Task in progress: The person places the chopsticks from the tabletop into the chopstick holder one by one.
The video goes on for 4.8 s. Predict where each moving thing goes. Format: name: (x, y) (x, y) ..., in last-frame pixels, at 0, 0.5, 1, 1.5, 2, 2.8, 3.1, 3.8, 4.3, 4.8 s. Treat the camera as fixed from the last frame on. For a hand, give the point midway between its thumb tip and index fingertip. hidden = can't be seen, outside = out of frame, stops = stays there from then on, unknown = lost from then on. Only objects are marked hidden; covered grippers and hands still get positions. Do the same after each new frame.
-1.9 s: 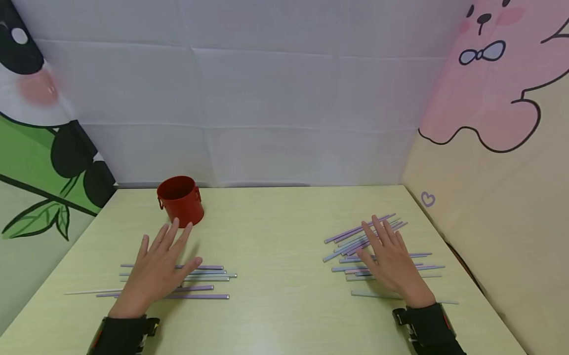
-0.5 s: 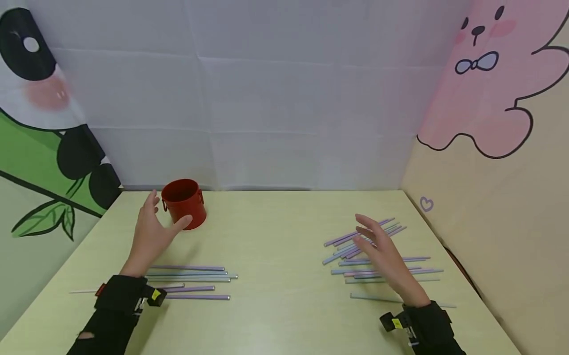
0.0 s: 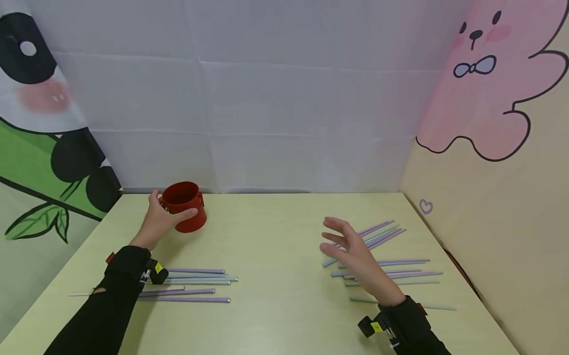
red chopstick holder cup: (185, 206) (191, 206) (217, 212) (248, 224) (274, 243) (292, 262) stops
left hand: (169, 197) (184, 198) (212, 205) (243, 218) (270, 236) (287, 257) stops
right hand: (317, 232) (315, 236) (315, 235) (310, 235) (299, 242) (288, 261) (287, 262) (344, 275) (382, 299) (380, 294)

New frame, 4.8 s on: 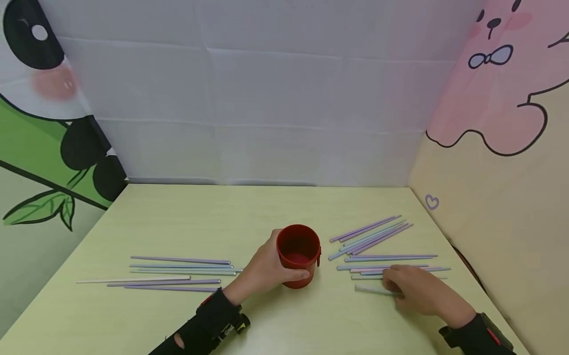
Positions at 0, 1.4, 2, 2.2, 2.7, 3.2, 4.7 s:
pale green chopstick: (408, 295) (310, 210) (300, 221) (297, 224) (292, 223) stops
right hand: (385, 289) (303, 207) (292, 224) (291, 226) (298, 220) (326, 217) (379, 280)

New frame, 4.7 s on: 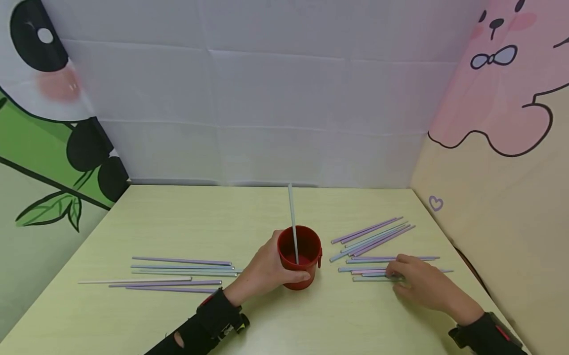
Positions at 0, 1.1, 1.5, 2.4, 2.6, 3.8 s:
pale green chopstick: (399, 279) (378, 242) (349, 195) (313, 206) (309, 214) (298, 223)
right hand: (381, 282) (366, 242) (343, 199) (307, 202) (302, 209) (321, 214)

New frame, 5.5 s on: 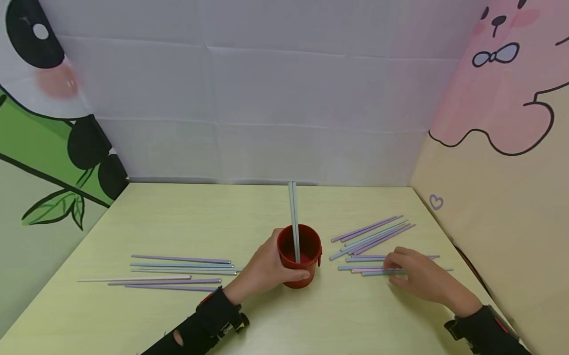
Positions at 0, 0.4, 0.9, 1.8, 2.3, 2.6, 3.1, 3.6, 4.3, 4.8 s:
red chopstick holder cup: (299, 255) (299, 256) (299, 256) (298, 256) (298, 255) (299, 256) (300, 256) (300, 256) (291, 258) (288, 251)
light blue chopstick: (405, 272) (405, 272) (407, 276) (366, 213) (341, 190) (319, 203) (309, 219) (293, 221) stops
left hand: (295, 251) (295, 250) (294, 250) (294, 250) (294, 250) (294, 251) (295, 250) (296, 250) (287, 252) (284, 246)
right hand: (378, 275) (379, 276) (378, 279) (358, 209) (339, 179) (317, 187) (304, 202) (304, 205) (339, 222) (357, 252)

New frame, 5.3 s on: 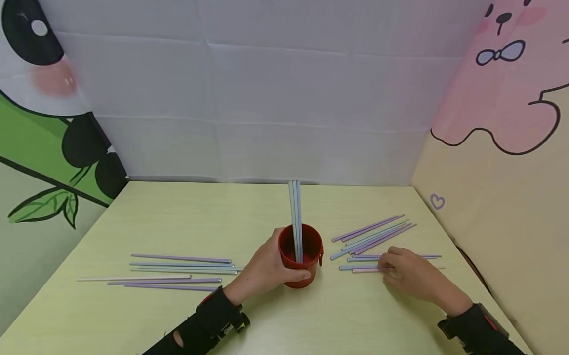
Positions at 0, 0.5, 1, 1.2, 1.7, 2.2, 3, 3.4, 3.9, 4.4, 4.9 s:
pink chopstick: (397, 270) (399, 275) (399, 279) (392, 262) (353, 211) (337, 193) (314, 221) (301, 225) stops
right hand: (373, 273) (371, 275) (373, 274) (369, 259) (347, 202) (334, 184) (307, 206) (306, 208) (325, 208) (348, 231) (360, 262)

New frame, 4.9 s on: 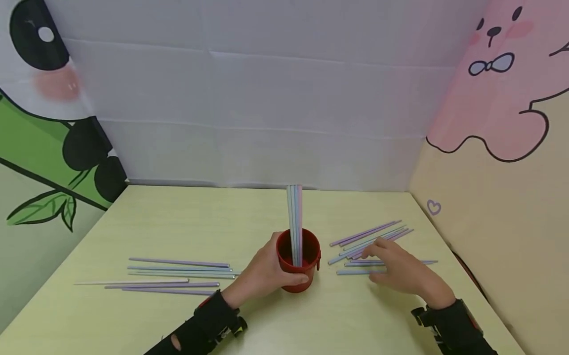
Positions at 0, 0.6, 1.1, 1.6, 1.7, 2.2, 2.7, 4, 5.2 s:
light blue chopstick: (382, 272) (382, 274) (378, 265) (350, 214) (344, 203) (324, 189) (306, 208) (296, 221) (296, 221)
right hand: (357, 267) (363, 274) (360, 262) (341, 214) (336, 205) (319, 188) (299, 204) (326, 217) (362, 267)

